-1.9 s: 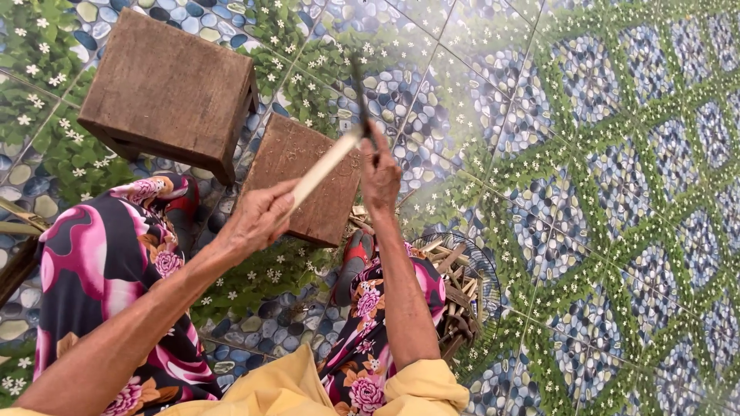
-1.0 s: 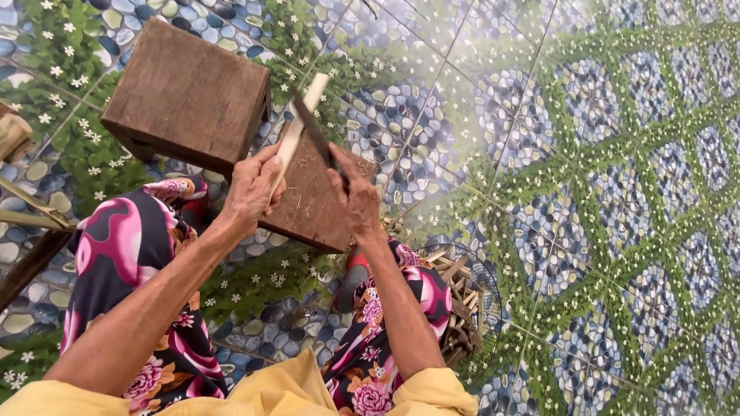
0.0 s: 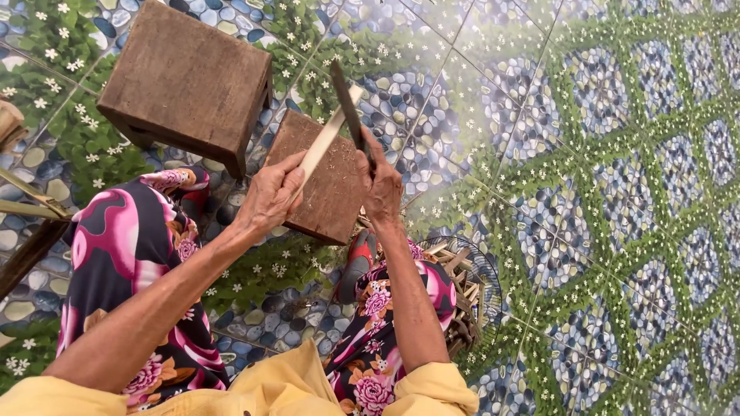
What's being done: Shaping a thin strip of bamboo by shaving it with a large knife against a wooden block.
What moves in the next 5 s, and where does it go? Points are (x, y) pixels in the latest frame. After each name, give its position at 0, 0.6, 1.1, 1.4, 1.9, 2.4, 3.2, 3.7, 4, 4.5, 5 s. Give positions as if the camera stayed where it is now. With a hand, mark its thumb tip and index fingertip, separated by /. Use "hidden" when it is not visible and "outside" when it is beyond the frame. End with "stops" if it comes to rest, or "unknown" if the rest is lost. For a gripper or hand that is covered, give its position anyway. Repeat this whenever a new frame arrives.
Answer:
large knife with wooden handle: (355, 129) (315, 154) (316, 152) (320, 152) (336, 138) (326, 142) (332, 173) (322, 183) (373, 154) (375, 148) (344, 158)
thin bamboo strip: (318, 148) (299, 116) (292, 108) (290, 111) (303, 120) (297, 119) (329, 122) (332, 139) (315, 133) stops
left hand: (298, 170)/(312, 155) (289, 147)/(294, 139) (281, 142)/(288, 130) (281, 143)/(288, 134) (289, 154)/(298, 141) (288, 148)/(294, 136) (294, 153)/(302, 152) (293, 152)/(288, 175) (285, 146)/(290, 161) (295, 149)/(296, 151) (297, 141)/(300, 153)
right hand: (358, 156)/(362, 132) (324, 182)/(329, 151) (322, 176)/(325, 147) (326, 174)/(332, 146) (342, 165)/(346, 139) (332, 166)/(336, 139) (310, 187)/(317, 169) (320, 183)/(310, 172) (373, 158)/(368, 151) (377, 151)/(369, 147) (345, 153)/(347, 127)

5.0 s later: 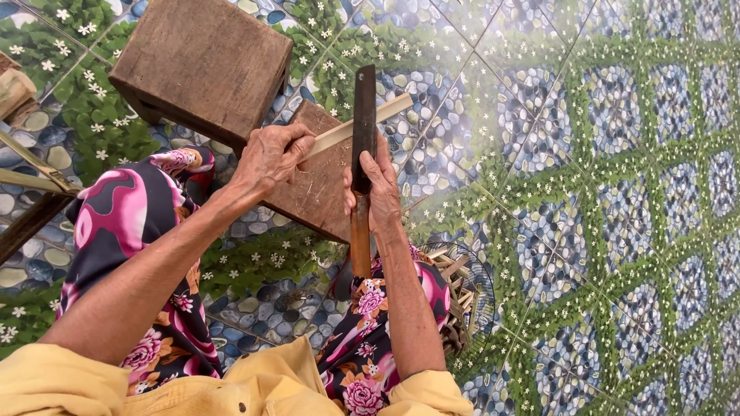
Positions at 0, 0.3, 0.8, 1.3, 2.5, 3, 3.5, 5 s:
large knife with wooden handle: (362, 159) (370, 159) (343, 171) (321, 182) (375, 161) (352, 163) (351, 166) (403, 156)
thin bamboo strip: (335, 135) (342, 133) (325, 119) (335, 121) (329, 134) (310, 75) (301, 76) (328, 147)
left hand: (315, 138)/(317, 149) (317, 149)/(315, 155) (302, 129)/(307, 139) (299, 142)/(301, 158) (304, 146)/(309, 140) (320, 143)/(309, 129) (334, 142)/(319, 136) (321, 155)/(315, 164)
right hand: (363, 155)/(368, 127) (375, 152)/(377, 130) (347, 163)/(335, 154) (322, 175)/(308, 166) (378, 152)/(375, 133) (347, 164)/(350, 140) (330, 164)/(340, 154) (412, 149)/(403, 151)

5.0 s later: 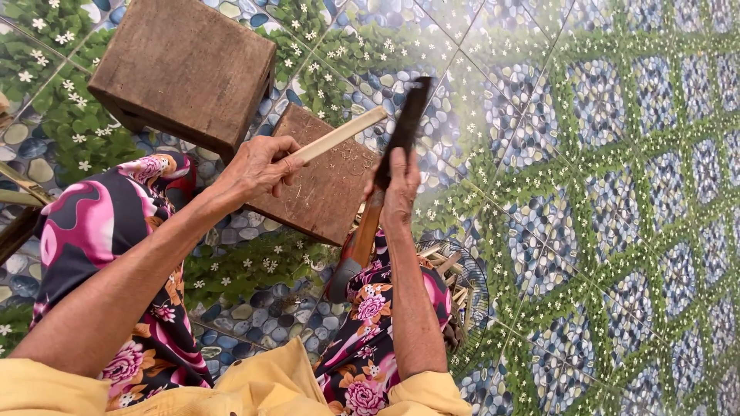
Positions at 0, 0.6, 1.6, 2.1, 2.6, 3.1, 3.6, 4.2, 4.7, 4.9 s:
large knife with wooden handle: (391, 156) (321, 186) (343, 183) (326, 194) (364, 177) (344, 188) (338, 189) (335, 192) (371, 179) (345, 187)
thin bamboo strip: (314, 149) (318, 127) (313, 136) (325, 137) (321, 146) (317, 151) (315, 147) (337, 142) (320, 147) (317, 149)
left hand: (308, 158)/(303, 167) (297, 141)/(302, 146) (308, 154)/(306, 145) (302, 148)/(310, 154) (301, 150)/(305, 160) (303, 153)/(309, 161) (312, 155)/(311, 154) (315, 157)/(315, 156) (303, 156)/(304, 155) (303, 158)/(304, 155)
right hand: (399, 149)/(391, 151) (319, 183)/(315, 175) (339, 168)/(336, 169) (322, 180)/(324, 148) (365, 167)/(366, 140) (344, 173)/(342, 148) (335, 174)/(338, 145) (331, 177)/(321, 174) (371, 157)/(361, 158) (344, 169)/(336, 173)

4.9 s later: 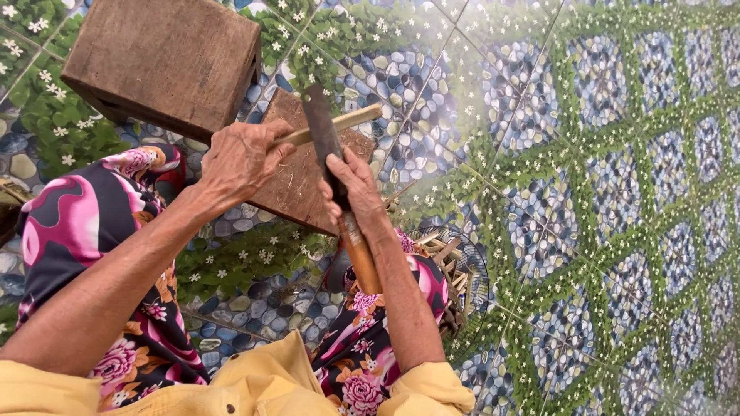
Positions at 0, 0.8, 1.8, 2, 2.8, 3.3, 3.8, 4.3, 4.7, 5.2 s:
large knife with wooden handle: (333, 176) (367, 166) (356, 168) (329, 178) (360, 164) (325, 179) (366, 163) (342, 175) (345, 177) (366, 165)
thin bamboo strip: (303, 136) (316, 129) (306, 134) (299, 138) (311, 138) (320, 124) (318, 132) (311, 136) (312, 136) (312, 143)
left hand: (288, 147)/(290, 143) (287, 143)/(306, 127) (288, 147)/(300, 130) (288, 147)/(301, 130) (296, 160)/(297, 146) (287, 150)/(300, 144) (287, 154)/(305, 137) (288, 153)/(304, 141) (290, 152)/(302, 144) (284, 157)/(296, 148)
right hand: (332, 157)/(324, 161) (366, 145)/(370, 123) (356, 152)/(345, 147) (327, 165)/(317, 161) (359, 144)/(361, 121) (323, 164)/(313, 153) (368, 143)/(355, 136) (338, 161)/(327, 148) (340, 160)/(329, 143) (366, 151)/(355, 136)

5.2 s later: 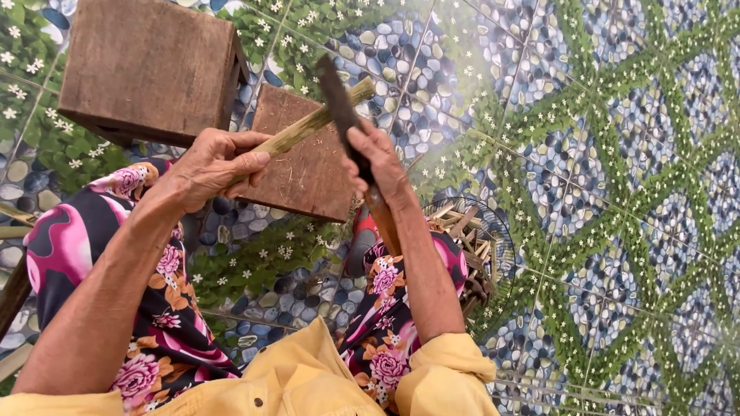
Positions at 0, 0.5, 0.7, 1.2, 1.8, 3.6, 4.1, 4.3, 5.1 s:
large knife with wooden handle: (355, 148) (333, 163) (355, 149) (349, 148) (366, 145) (356, 145) stops
thin bamboo strip: (294, 134) (298, 136) (300, 134) (298, 133) (298, 134) (337, 116) (334, 115) (333, 114) (322, 117)
right hand: (352, 133)/(340, 120) (329, 149)/(317, 142) (351, 132)/(337, 127) (343, 134)/(334, 119) (361, 126)/(360, 98) (354, 119)/(370, 87) stops

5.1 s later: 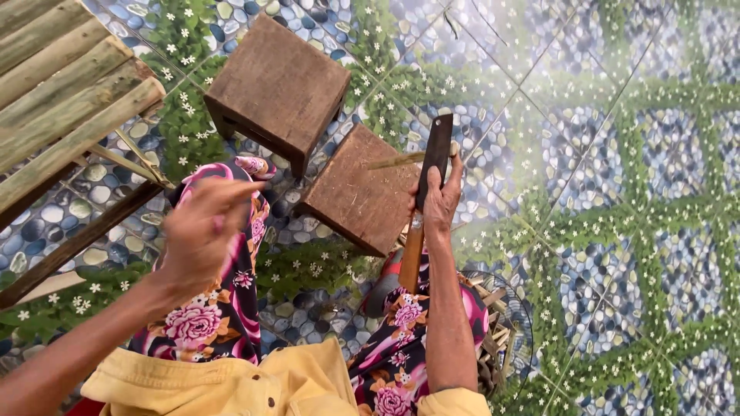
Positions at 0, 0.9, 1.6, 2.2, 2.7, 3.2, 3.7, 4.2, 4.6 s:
large knife with wooden handle: (428, 187) (441, 193) (440, 194) (436, 193) (426, 198) (415, 201) (414, 198) (392, 202) (387, 202)
thin bamboo strip: (409, 158) (392, 171) (393, 170) (390, 167) (389, 165) (385, 163) (386, 162) (397, 148) (395, 151)
left hand: (244, 200)/(257, 188) (371, 185)/(378, 171) (379, 184)/(382, 171) (376, 179)/(380, 167) (376, 178)/(381, 166) (372, 175)/(378, 162) (375, 173)/(380, 159) (362, 164)/(371, 160) (364, 164)/(367, 164)
right hand: (434, 168)/(452, 149) (445, 173)/(451, 156) (445, 173)/(450, 156) (438, 174)/(444, 157) (427, 175)/(436, 159) (415, 175)/(424, 159) (414, 176)/(423, 158) (394, 181)/(397, 162) (388, 183)/(377, 178)

